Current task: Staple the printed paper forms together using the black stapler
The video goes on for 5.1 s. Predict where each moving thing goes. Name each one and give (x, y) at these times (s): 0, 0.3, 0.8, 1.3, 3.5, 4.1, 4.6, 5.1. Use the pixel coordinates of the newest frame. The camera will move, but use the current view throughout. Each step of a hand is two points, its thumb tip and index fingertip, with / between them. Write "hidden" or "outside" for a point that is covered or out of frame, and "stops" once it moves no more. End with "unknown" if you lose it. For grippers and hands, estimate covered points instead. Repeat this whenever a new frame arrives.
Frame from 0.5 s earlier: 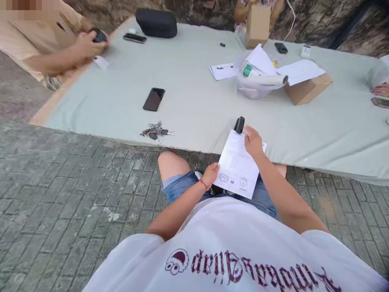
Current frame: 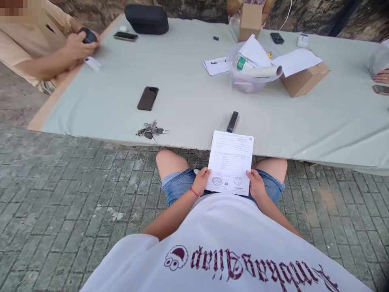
stack of printed paper forms: (230, 163) (231, 161) (229, 161) (236, 164) (232, 164) (230, 163) (259, 112) (255, 121)
left hand: (213, 169)/(211, 174) (214, 173)/(217, 170) (216, 170)/(218, 170) (218, 171)/(217, 169) (217, 168)/(217, 167) (215, 162)/(213, 160) (234, 130)/(233, 116) (236, 132)/(233, 129)
right hand: (246, 171)/(247, 172) (243, 168)/(243, 166) (277, 169)/(278, 166) (252, 172)/(255, 169) (251, 161)/(242, 164) (242, 168)/(240, 165) (265, 132)/(264, 120) (256, 129)/(255, 119)

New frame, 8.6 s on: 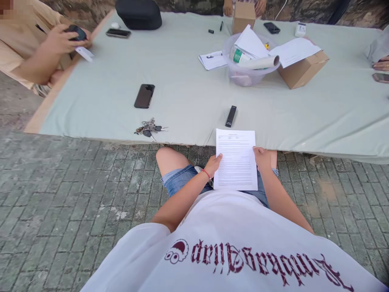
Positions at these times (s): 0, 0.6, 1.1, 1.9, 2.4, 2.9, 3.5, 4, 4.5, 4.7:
left hand: (225, 153)/(226, 157) (223, 153)/(224, 157) (219, 150)/(223, 155) (219, 146)/(219, 148) (218, 148)/(217, 152) stops

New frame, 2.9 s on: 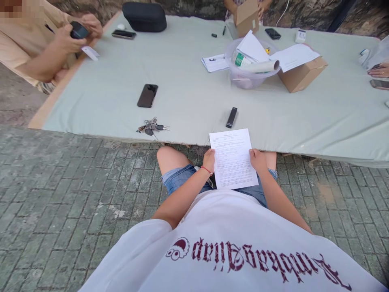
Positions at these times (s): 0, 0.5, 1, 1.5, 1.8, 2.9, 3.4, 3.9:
stack of printed paper forms: (233, 159) (233, 159) (233, 159) (234, 159) (234, 159) (237, 149) (239, 149) (237, 145)
right hand: (250, 149)/(250, 155) (251, 148)/(250, 156) (250, 149)/(250, 157) (251, 149)/(251, 157) (251, 149)/(250, 155) (256, 143)/(254, 149) (260, 145)/(257, 153) (251, 111)/(249, 113)

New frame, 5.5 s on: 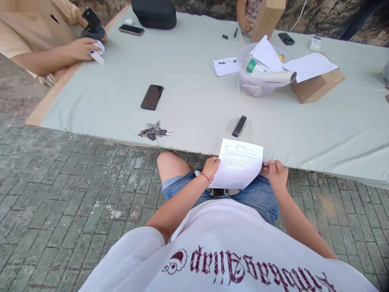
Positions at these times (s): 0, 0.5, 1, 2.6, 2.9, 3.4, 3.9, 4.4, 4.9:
stack of printed paper forms: (238, 165) (232, 169) (237, 169) (242, 163) (246, 164) (238, 164) (245, 163) (249, 163) (250, 165)
left hand: (222, 160)/(221, 163) (220, 161)/(216, 164) (220, 176)/(219, 176) (218, 177)/(220, 177) (220, 176)/(221, 176) (223, 177)/(223, 175) (214, 172)/(217, 173) (185, 157)/(189, 149) (233, 165)/(233, 167)
right hand: (271, 160)/(267, 164) (249, 173)/(246, 174) (250, 170)/(251, 171) unknown

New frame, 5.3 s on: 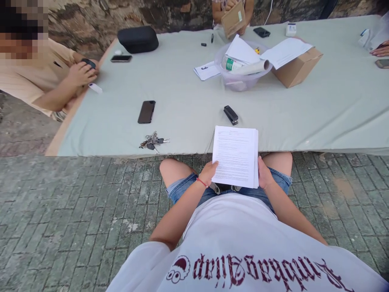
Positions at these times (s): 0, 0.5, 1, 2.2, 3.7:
stack of printed paper forms: (235, 157) (237, 156) (237, 157) (246, 120) (244, 165)
left hand: (223, 161)/(223, 162) (211, 158)/(207, 160) (225, 167)/(225, 167) (227, 125)/(228, 120) (238, 148)/(246, 150)
right hand: (256, 156)/(246, 160) (247, 164)/(247, 160) (245, 167)/(243, 164) (248, 125)/(248, 114) (242, 135)/(237, 133)

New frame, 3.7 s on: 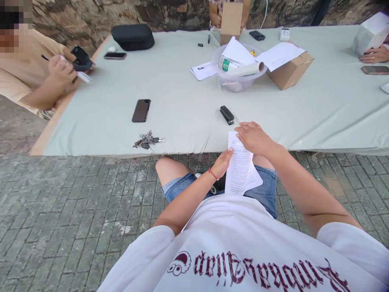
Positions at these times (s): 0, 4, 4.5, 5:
stack of printed paper forms: (240, 165) (237, 157) (240, 158) (241, 159)
left hand: (234, 147)/(242, 150) (214, 135)/(214, 140) (222, 149)/(223, 151) (226, 156)/(226, 158)
right hand: (237, 134)/(233, 133) (256, 146)/(256, 148) unknown

